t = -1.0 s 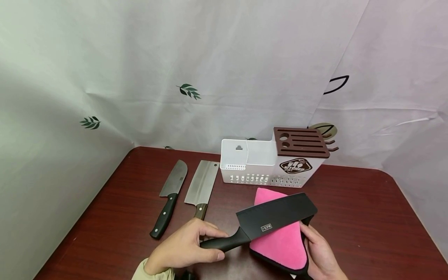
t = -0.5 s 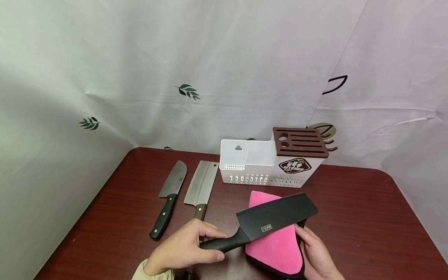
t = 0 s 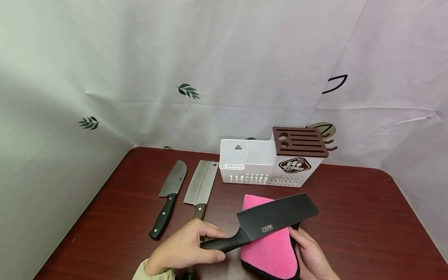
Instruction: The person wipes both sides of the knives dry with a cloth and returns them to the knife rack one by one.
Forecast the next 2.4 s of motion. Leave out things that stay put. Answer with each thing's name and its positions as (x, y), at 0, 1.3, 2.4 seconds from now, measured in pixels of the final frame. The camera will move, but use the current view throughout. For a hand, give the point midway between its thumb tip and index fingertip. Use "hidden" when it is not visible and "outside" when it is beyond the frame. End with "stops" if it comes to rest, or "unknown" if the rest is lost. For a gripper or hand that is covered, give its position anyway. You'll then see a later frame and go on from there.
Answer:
pink cloth with black trim: (270, 240) (260, 250) (261, 249)
right hand: (281, 226) (269, 238) (272, 235)

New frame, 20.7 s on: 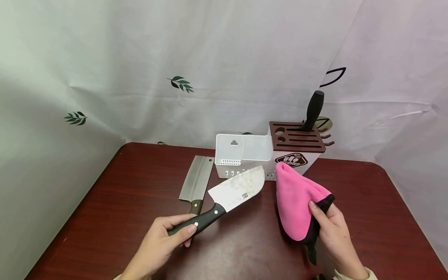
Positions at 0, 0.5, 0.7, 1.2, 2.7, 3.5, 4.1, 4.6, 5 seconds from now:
pink cloth with black trim: (299, 201) (292, 196) (287, 195) (287, 191) (265, 212) (268, 207) (276, 205) (279, 204) (279, 203)
steel knife with black riveted handle: (223, 201) (234, 205) (237, 207) (244, 209) (250, 213) (246, 211) (248, 209) stops
left hand: (193, 227) (203, 230) (207, 232) (217, 234) (227, 234) stops
right hand: (306, 196) (295, 197) (290, 199) (279, 203) (263, 221) (257, 216) (269, 210) (279, 207) (277, 208)

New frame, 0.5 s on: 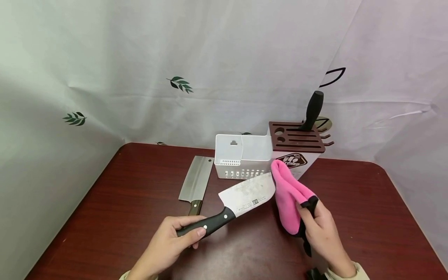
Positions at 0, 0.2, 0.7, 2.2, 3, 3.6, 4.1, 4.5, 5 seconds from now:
pink cloth with black trim: (291, 196) (286, 195) (287, 191) (264, 212) (268, 208) (275, 205) (279, 204) stops
steel knife with black riveted handle: (233, 205) (237, 207) (244, 209) (249, 213) (246, 212) (247, 209) stops
left hand: (203, 230) (207, 233) (216, 234) (227, 234) stops
right hand: (295, 198) (289, 199) (279, 203) (263, 222) (257, 216) (268, 210) (279, 208) (277, 208) (269, 208)

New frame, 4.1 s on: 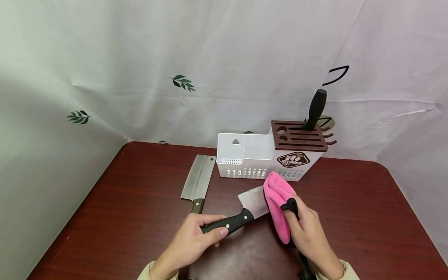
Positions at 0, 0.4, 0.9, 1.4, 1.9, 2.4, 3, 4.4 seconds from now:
pink cloth with black trim: (281, 203) (281, 202) (282, 200) (278, 200) (272, 204) (270, 209) (268, 209) (285, 199)
right hand: (281, 206) (279, 207) (271, 206) (266, 212) (261, 218) (266, 219) (263, 223) (280, 200)

